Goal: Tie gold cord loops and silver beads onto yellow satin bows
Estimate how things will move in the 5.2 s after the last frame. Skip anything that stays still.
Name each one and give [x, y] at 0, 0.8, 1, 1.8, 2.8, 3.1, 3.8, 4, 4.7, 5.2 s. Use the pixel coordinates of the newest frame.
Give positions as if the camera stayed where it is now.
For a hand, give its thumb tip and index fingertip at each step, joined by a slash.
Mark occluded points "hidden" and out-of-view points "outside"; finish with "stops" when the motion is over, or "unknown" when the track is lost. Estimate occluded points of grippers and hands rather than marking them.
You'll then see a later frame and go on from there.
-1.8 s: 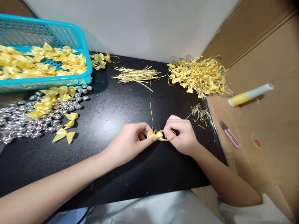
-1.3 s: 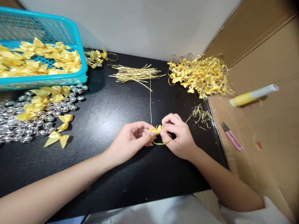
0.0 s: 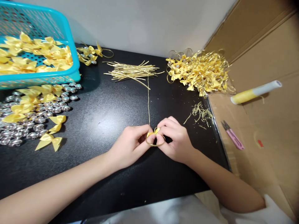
yellow satin bow with gold loop and silver bead: [154, 133] [152, 135] [151, 134] [138, 110] [131, 118] [134, 123] [128, 112] [122, 106] [116, 99] [142, 134]
gold thread with needle: [149, 106] [148, 106] [148, 107] [176, 126] [179, 122] [194, 126] [180, 133] [174, 136] [160, 128] [171, 129]
left hand: [157, 136]/[149, 145] [155, 137]/[145, 145] [153, 136]/[146, 144] [137, 114]/[131, 120] [132, 118]/[128, 126] [135, 123]/[128, 131] [130, 114]/[123, 118] [125, 108]/[116, 110] [118, 102]/[109, 106] [142, 136]/[132, 141]
right hand: [156, 133]/[162, 142] [158, 130]/[156, 133] [159, 128]/[156, 131] [217, 142]/[212, 149] [236, 122]/[238, 126] [253, 124]/[255, 122] unknown

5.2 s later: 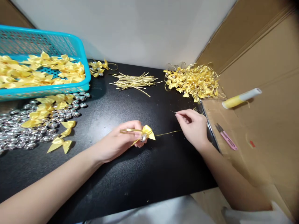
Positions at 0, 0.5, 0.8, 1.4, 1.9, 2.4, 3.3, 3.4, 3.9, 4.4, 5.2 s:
yellow satin bow with gold loop and silver bead: [145, 134] [147, 135] [146, 135] [147, 137] [147, 138] [146, 139] [147, 140] stops
gold thread with needle: [170, 132] [163, 128] [163, 127] [163, 127] [163, 127] [163, 127] [163, 127] [163, 127] [166, 126] [164, 126] [164, 127]
left hand: [146, 136]/[137, 141] [148, 137]/[140, 144] [148, 137]/[140, 143] [150, 139]/[141, 147] [149, 139]/[141, 149] [150, 137]/[141, 148] [151, 141]/[143, 151] [151, 141]/[143, 151] [148, 139]/[140, 147] [148, 141]/[141, 147] [148, 139]/[142, 147]
right hand: [178, 117]/[175, 119] [158, 136]/[152, 137] [158, 136]/[153, 138] [158, 137]/[154, 139] [160, 137]/[155, 139] [160, 137]/[155, 139] [156, 139]/[151, 143] [156, 139]/[151, 143] [156, 139]/[153, 142] [159, 138]/[153, 143] [161, 137]/[154, 142]

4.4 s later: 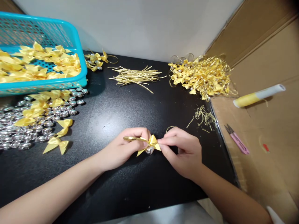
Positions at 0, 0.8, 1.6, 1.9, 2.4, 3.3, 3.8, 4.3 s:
gold thread with needle: [168, 128] [168, 128] [168, 129] [168, 129] [167, 129] [167, 129] [164, 137] [163, 137]
left hand: [150, 145]/[142, 151] [150, 142]/[143, 150] [151, 141]/[145, 149] [151, 140]/[145, 148] [151, 141]/[144, 149] [155, 142]/[149, 151] [155, 141]/[148, 150] [154, 140]/[146, 148]
right hand: [162, 142]/[155, 147] [164, 140]/[156, 145] [159, 140]/[154, 143] [159, 139]/[154, 142] [163, 137]/[154, 141] [160, 138]/[155, 141] [158, 138]/[154, 140] [156, 139]/[157, 140]

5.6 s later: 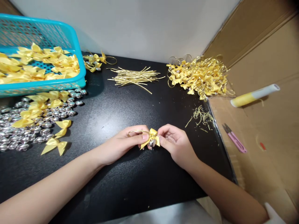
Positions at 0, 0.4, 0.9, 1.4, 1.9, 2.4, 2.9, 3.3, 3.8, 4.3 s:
right hand: [155, 138]/[157, 139] [160, 137]/[159, 143] [161, 136]/[160, 144] [161, 136]/[161, 143] [163, 136]/[162, 144] [163, 137]/[160, 145] [161, 136]/[160, 144] [157, 138]/[157, 143] stops

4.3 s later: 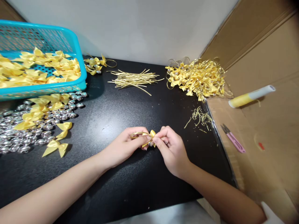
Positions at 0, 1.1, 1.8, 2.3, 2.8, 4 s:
right hand: [155, 138]/[156, 143] [159, 136]/[156, 142] [162, 137]/[157, 142] [161, 137]/[156, 142] [157, 137]/[154, 137] [169, 131]/[169, 133]

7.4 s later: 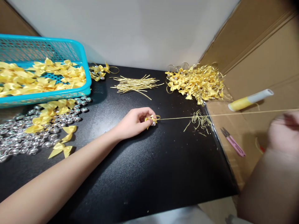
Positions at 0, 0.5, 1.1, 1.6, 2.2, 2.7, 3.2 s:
yellow satin bow with gold loop and silver bead: [152, 120] [153, 120] [154, 122] [160, 131] stops
gold thread with needle: hidden hidden [178, 125] [177, 137] [181, 128] [174, 136] [174, 133]
left hand: [155, 121]/[155, 123] [154, 122]/[157, 122] [153, 124]/[153, 124] [158, 132]/[157, 132] [159, 132]/[157, 133] [159, 133]/[158, 134] [161, 134]/[158, 133]

